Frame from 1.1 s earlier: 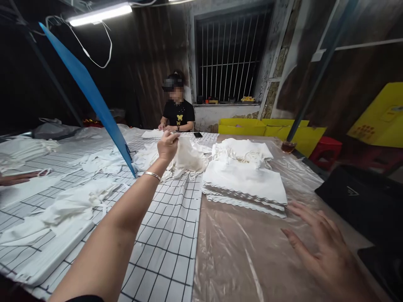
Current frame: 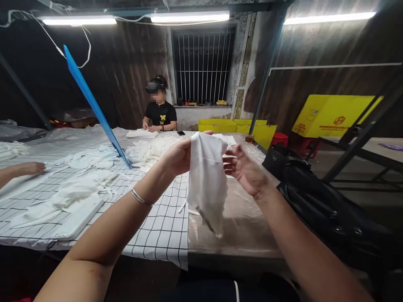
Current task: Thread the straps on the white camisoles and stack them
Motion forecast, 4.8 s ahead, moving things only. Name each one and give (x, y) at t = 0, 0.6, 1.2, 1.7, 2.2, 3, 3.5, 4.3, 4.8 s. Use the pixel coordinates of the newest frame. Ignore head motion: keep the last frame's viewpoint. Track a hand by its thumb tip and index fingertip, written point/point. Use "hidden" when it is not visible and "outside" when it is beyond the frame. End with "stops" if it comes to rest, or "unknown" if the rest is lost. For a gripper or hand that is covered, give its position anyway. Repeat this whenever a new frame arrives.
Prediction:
white camisole: (207, 179) (239, 171) (237, 189) (223, 187) (238, 188) (236, 185) (237, 125) (236, 225) (240, 226)
left hand: (202, 136)/(213, 134) (233, 183)/(223, 173) (240, 164)/(242, 153) (210, 164)/(208, 161) (207, 154)/(202, 160) (193, 158)/(193, 155) (201, 124)/(197, 118) (198, 246)/(198, 245) (213, 185)/(207, 183)
right hand: (231, 146)/(222, 155) (236, 133)/(235, 134) (235, 157)/(236, 163) (255, 190)/(252, 190) (274, 179)/(276, 180) (306, 184)/(311, 184) (292, 135)/(299, 130) (296, 247)/(295, 253) (214, 244)/(211, 223)

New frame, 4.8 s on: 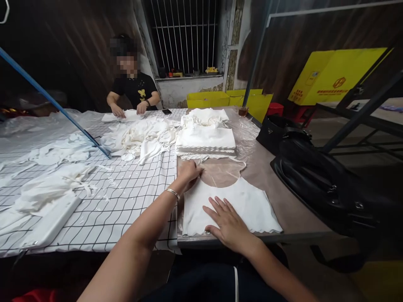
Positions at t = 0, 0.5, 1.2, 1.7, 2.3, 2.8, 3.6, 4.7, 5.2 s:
white camisole: (232, 206) (232, 205) (223, 210) (220, 211) (225, 210) (224, 214) (225, 215) (218, 209) (217, 215)
left hand: (203, 168)/(196, 166) (197, 143)/(198, 140) (213, 161)/(219, 159) (206, 168)/(212, 158) (209, 201)/(206, 198) (210, 200)/(207, 200) (208, 198)/(207, 202) (198, 250)/(202, 222) (238, 176)/(233, 176)
right hand: (205, 227)/(202, 207) (205, 230)/(201, 207) (228, 169)/(219, 169) (210, 178)/(209, 179) (213, 178)/(215, 174) (208, 186)/(212, 185) (207, 194)/(208, 194) (200, 163)/(209, 168) (235, 217)/(232, 206)

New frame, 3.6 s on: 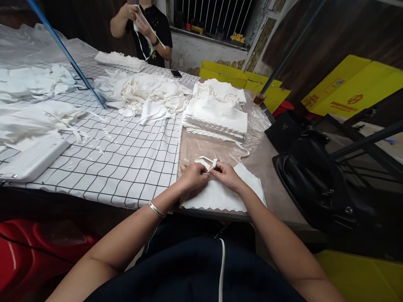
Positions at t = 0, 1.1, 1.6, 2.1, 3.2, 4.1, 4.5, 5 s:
white camisole: (222, 193) (215, 187) (208, 191) (207, 188) (224, 192) (215, 193) stops
left hand: (208, 175)/(206, 178) (188, 217)/(198, 195) (241, 162)/(235, 160) (253, 134)/(256, 131) (263, 162)/(287, 142) (234, 184)/(230, 184) stops
right hand: (209, 171)/(209, 171) (209, 139)/(217, 146) (229, 197)/(229, 187) (230, 198)/(229, 188) (266, 175)/(259, 176) (257, 165)/(256, 166) (239, 181)/(238, 182) (237, 178)/(239, 181)

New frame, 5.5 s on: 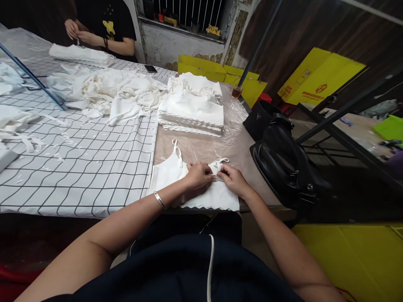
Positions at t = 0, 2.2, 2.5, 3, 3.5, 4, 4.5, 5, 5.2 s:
white camisole: (196, 189) (201, 73) (192, 100) (197, 103) stops
white camisole: hidden hidden hidden (118, 106) (100, 82) (166, 160) (188, 127) (202, 158) (199, 156)
left hand: (214, 177)/(209, 180) (166, 74)/(165, 67) (167, 108)/(167, 103) (130, 106)/(121, 102) (82, 59)/(78, 64) (148, 96)/(157, 103) (168, 99)/(167, 103) (195, 139)/(196, 134) (169, 123)/(177, 124)
right hand: (218, 173)/(220, 176) (231, 81)/(235, 83) (218, 110)/(225, 111) unknown

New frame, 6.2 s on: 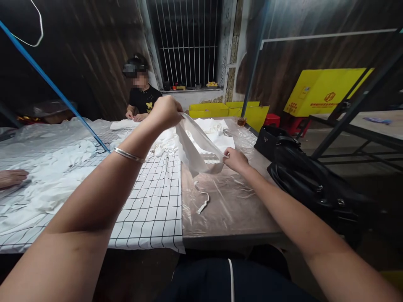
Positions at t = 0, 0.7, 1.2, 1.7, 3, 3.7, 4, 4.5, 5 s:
white camisole: (198, 149) (219, 143) (237, 147) (226, 116) (225, 215) (219, 215) (223, 215) (218, 206) (222, 214)
left hand: (178, 118)/(181, 116) (190, 124)/(188, 121) (207, 141)/(205, 146) (184, 92)/(179, 94) (195, 233)/(190, 218) (213, 253)/(212, 222) (214, 254)/(213, 222) (201, 196)/(212, 199) (203, 180)/(213, 180)
right hand: (224, 160)/(225, 158) (250, 132)/(259, 125) (269, 122)/(277, 116) (273, 96)/(275, 102) (269, 239)/(258, 216) (195, 171)/(194, 171) (201, 142)/(200, 142) (223, 232)/(216, 231) (207, 218)/(205, 223)

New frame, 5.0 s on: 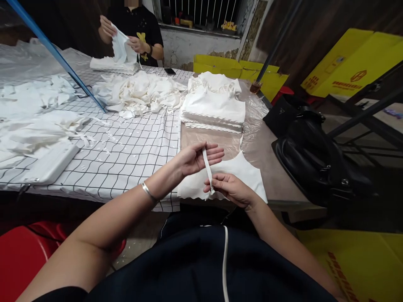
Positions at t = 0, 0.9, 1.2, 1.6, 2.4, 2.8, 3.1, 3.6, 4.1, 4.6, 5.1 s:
white camisole: (223, 179) (221, 181) (220, 182) (220, 183) (220, 183) (221, 182) (220, 178) (216, 181) (215, 179) (212, 180) (212, 177)
left hand: (207, 143)/(218, 145) (208, 170)/(203, 166) (208, 172)/(204, 170) (206, 171)/(203, 173) (205, 170)/(200, 173) (205, 177)/(207, 166) (206, 205)/(207, 182) (188, 167)/(184, 169) (195, 169)/(196, 157) (223, 219)/(232, 195) (246, 206)/(239, 194)
right hand: (209, 181)/(204, 184) (216, 138)/(219, 136) (212, 146)/(220, 143) (203, 163)/(208, 158) (203, 165)/(208, 162) (206, 155)/(205, 154) (196, 131)/(197, 130) (214, 143)/(216, 145) (243, 179)/(240, 176) (232, 141)/(237, 144) (252, 109)/(254, 107)

